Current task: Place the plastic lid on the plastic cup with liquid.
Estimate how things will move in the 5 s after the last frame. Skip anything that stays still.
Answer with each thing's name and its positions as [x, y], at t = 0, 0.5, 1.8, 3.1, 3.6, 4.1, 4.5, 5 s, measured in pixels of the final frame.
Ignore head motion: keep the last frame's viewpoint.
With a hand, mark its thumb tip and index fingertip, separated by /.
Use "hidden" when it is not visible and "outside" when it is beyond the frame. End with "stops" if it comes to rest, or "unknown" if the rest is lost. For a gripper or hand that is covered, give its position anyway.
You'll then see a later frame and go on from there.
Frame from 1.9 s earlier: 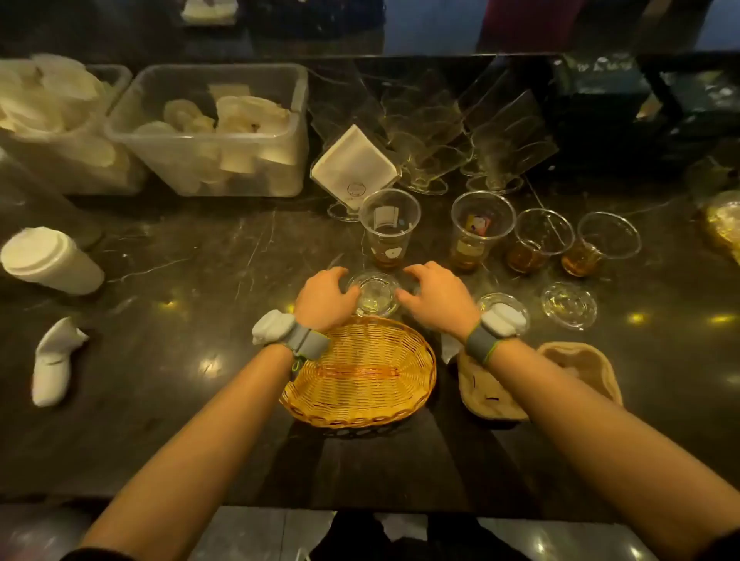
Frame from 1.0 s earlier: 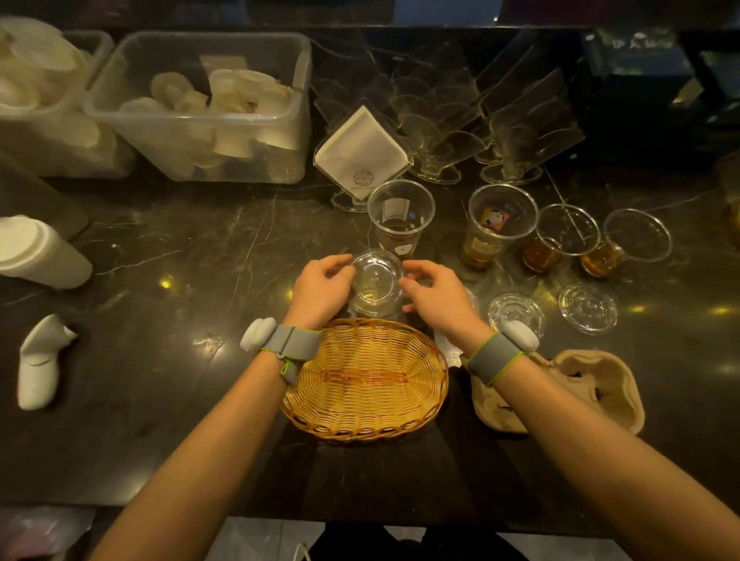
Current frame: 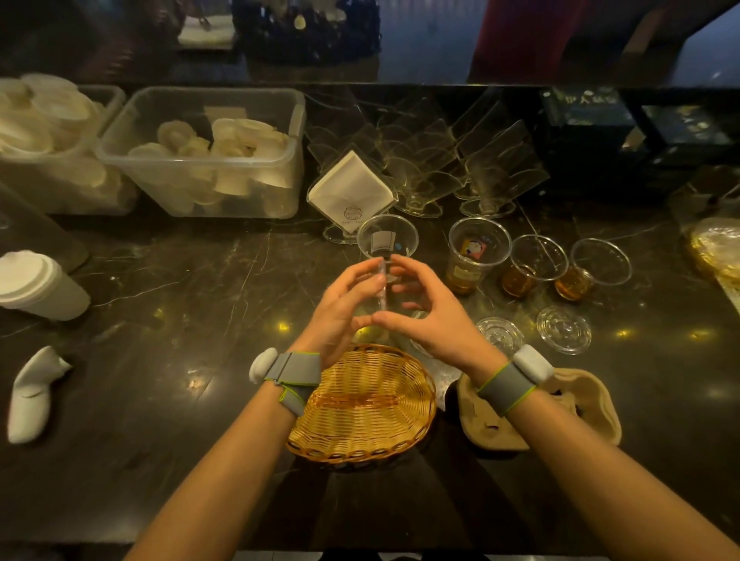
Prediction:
clear plastic lid: [384, 283] [407, 261] [373, 239] [373, 239] [372, 238] [388, 240] stops
left hand: [381, 278]/[384, 260] [359, 260]/[362, 257] [390, 278]/[373, 235] [386, 281]/[375, 234] [389, 281]/[377, 233] [371, 293]/[360, 271] [403, 327]/[400, 313] [423, 334]/[415, 300]
right hand: [375, 317]/[388, 259] [380, 289]/[399, 216] [357, 245]/[365, 213] [363, 247]/[362, 217] [362, 250]/[363, 215] [388, 264]/[391, 229] [426, 336]/[428, 295] [432, 360]/[447, 290]

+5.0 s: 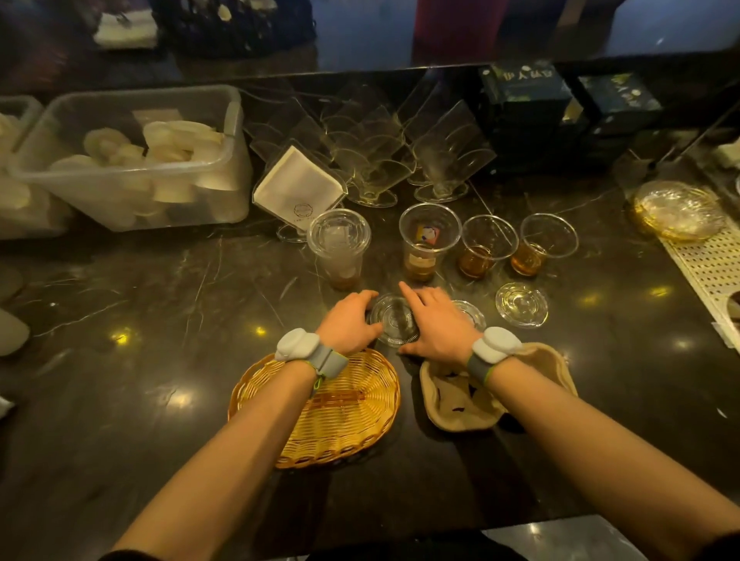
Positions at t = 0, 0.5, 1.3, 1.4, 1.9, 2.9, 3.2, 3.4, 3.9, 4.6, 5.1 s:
clear plastic lid: [393, 319] [410, 317] [437, 230] [434, 223] [421, 225] [408, 230] [408, 230] [408, 229] [409, 230] [419, 232] [419, 232]
left hand: [385, 325]/[375, 291] [387, 298]/[382, 290] [416, 287]/[397, 258] [424, 284]/[395, 244] [436, 269]/[404, 227] [421, 274]/[404, 229] [423, 272]/[406, 228] [422, 272]/[404, 226] [425, 272]/[405, 234] [355, 299]/[348, 289] [329, 290]/[315, 262]
right hand: [395, 350]/[404, 278] [403, 340]/[414, 269] [427, 258]/[438, 194] [424, 245]/[434, 185] [409, 241]/[413, 194] [396, 238]/[396, 207] [397, 240]/[398, 207] [396, 240]/[397, 206] [395, 236]/[402, 199] [373, 250]/[386, 209] [341, 292]/[365, 257]

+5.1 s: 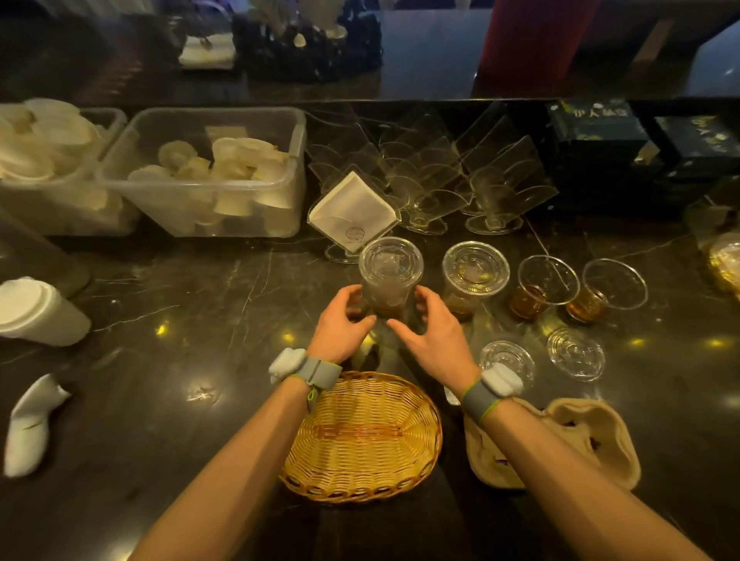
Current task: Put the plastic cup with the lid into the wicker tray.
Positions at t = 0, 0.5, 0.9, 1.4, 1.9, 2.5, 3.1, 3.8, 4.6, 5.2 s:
clear plastic lid: [391, 263] [387, 262] [370, 275] [338, 326] [309, 393] [307, 427] [298, 427] stops
clear plastic lid: [475, 268] [475, 268] [475, 268] [475, 268] [475, 268] [475, 268] [475, 268] [475, 268] [473, 269] [467, 282]
tall clear cup with grey label: [390, 288] [385, 287] [371, 301] [341, 346] [317, 402] [314, 431] [308, 428] stops
tall clear cup with colorful sticker: [467, 289] [467, 289] [467, 289] [467, 289] [467, 289] [467, 289] [467, 289] [467, 289] [468, 292] [463, 307]
left hand: [374, 317]/[362, 286] [385, 297]/[369, 264] [370, 315]/[351, 277] [340, 367]/[314, 324] [316, 433]/[281, 382] [321, 467]/[287, 415] [315, 484]/[312, 480] [454, 398]/[460, 392] [464, 308]/[441, 270] [466, 324]/[435, 288]
right hand: [389, 323]/[414, 287] [383, 299]/[402, 267] [369, 313]/[387, 278] [338, 369]/[357, 324] [314, 436]/[336, 378] [314, 464]/[330, 401] [368, 430]/[369, 382] [473, 369]/[486, 339] [470, 306]/[492, 270] [467, 324]/[480, 286]

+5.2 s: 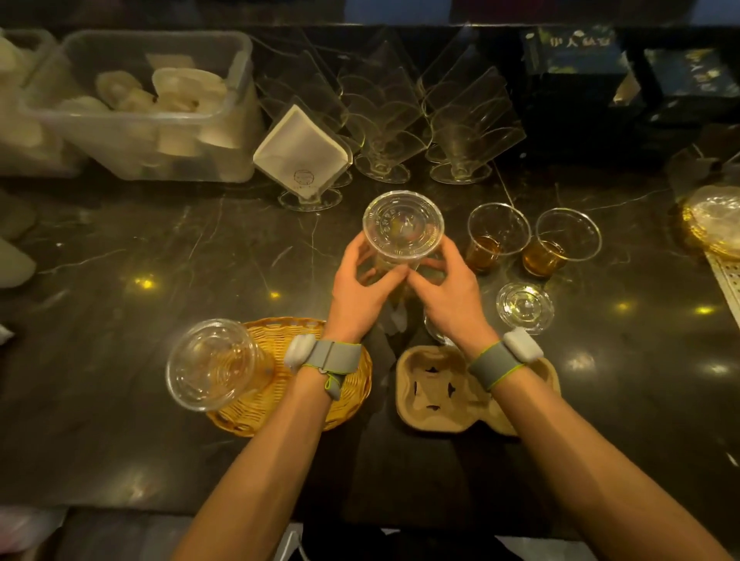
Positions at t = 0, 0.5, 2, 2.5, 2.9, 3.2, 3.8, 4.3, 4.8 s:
clear plastic lid: [210, 364] [210, 364] [210, 364] [215, 353] [209, 323] [203, 283] [196, 228] [201, 215] [203, 214]
clear plastic lid: [402, 224] [365, 288] [317, 351] [323, 347] [308, 343] [284, 331] [219, 302] [206, 289] [181, 287]
tall clear cup with grey label: [232, 367] [232, 367] [232, 367] [233, 362] [227, 334] [222, 299] [214, 245] [218, 234] [220, 234]
tall clear cup with colorful sticker: [400, 252] [365, 308] [318, 366] [322, 360] [309, 355] [287, 344] [229, 314] [218, 303] [202, 301]
oval wicker tray: [288, 376] [288, 376] [288, 376] [284, 375] [274, 361] [261, 338] [229, 296] [224, 286] [222, 288]
left hand: [402, 269]/[374, 231] [371, 336]/[334, 296] [257, 424]/[252, 420] [259, 416]/[229, 427] [237, 391]/[211, 395] [235, 363]/[200, 346] [190, 296]/[182, 272] [191, 275]/[187, 253] [146, 319]/[165, 331]
right hand: [403, 269]/[420, 230] [372, 338]/[383, 289] [356, 358]/[359, 321] [342, 342]/[343, 326] [335, 339]/[337, 329] [321, 342]/[322, 323] [269, 336]/[277, 332] [253, 328]/[264, 328] [283, 311]/[290, 316]

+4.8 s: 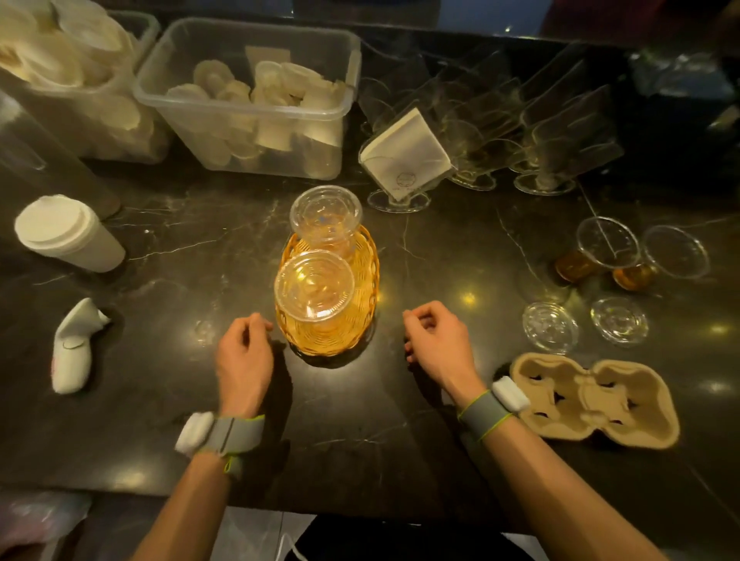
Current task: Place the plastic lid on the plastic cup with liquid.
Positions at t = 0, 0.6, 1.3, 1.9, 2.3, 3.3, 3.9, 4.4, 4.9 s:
clear plastic lid: [550, 326] [550, 326] [557, 321] [585, 296] [637, 287] [591, 238] [571, 246] [560, 246] [559, 244]
short clear cup of tea: [595, 251] [595, 251] [595, 251] [595, 251] [595, 251] [579, 251] [563, 259] [552, 265] [548, 265]
left hand: [256, 314]/[273, 327] [433, 336]/[444, 346] [588, 340]/[553, 284] [605, 318]/[577, 268] [682, 314]/[647, 252] [596, 284]/[574, 228] [571, 282]/[568, 233] [573, 283]/[567, 236] [564, 281]/[565, 239]
right hand: [404, 313]/[404, 318] [526, 327]/[523, 318] [632, 336]/[630, 318] [637, 305]/[634, 292] [669, 268]/[632, 263] [580, 251]/[594, 206] [560, 258]/[567, 215] [561, 249]/[559, 217] [557, 252]/[554, 223]

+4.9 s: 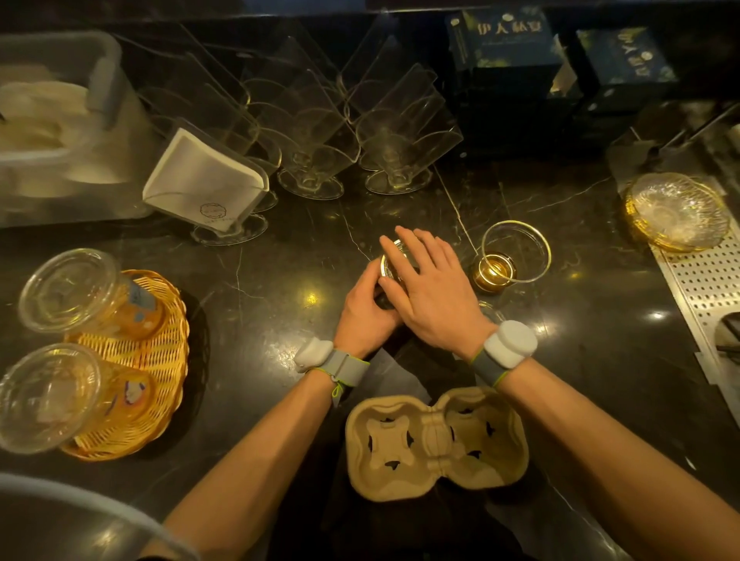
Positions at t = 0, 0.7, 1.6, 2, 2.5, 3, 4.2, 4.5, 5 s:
clear plastic lid: [397, 263] [407, 282] [402, 426] [399, 449] [398, 446] [398, 454] stops
clear plastic lid: [481, 328] [481, 328] [481, 328] [481, 328] [481, 328] [481, 328] [477, 328] [517, 316] [523, 248]
short clear cup of tea: [390, 288] [404, 304] [399, 441] [396, 459] [397, 453] stops
left hand: [410, 304]/[401, 257] [412, 326]/[395, 271] [415, 475]/[375, 394] [411, 498]/[372, 416] [412, 496]/[373, 415] [376, 491]/[349, 408] [459, 310]/[464, 301] [480, 303]/[483, 300] [503, 293]/[476, 231]
right hand: [386, 278]/[388, 239] [390, 315]/[421, 237] [393, 497]/[433, 374] [390, 519]/[423, 398] [391, 510]/[423, 401] [424, 469]/[445, 384] [468, 353]/[504, 291] [498, 329]/[545, 279] [501, 265]/[545, 212]

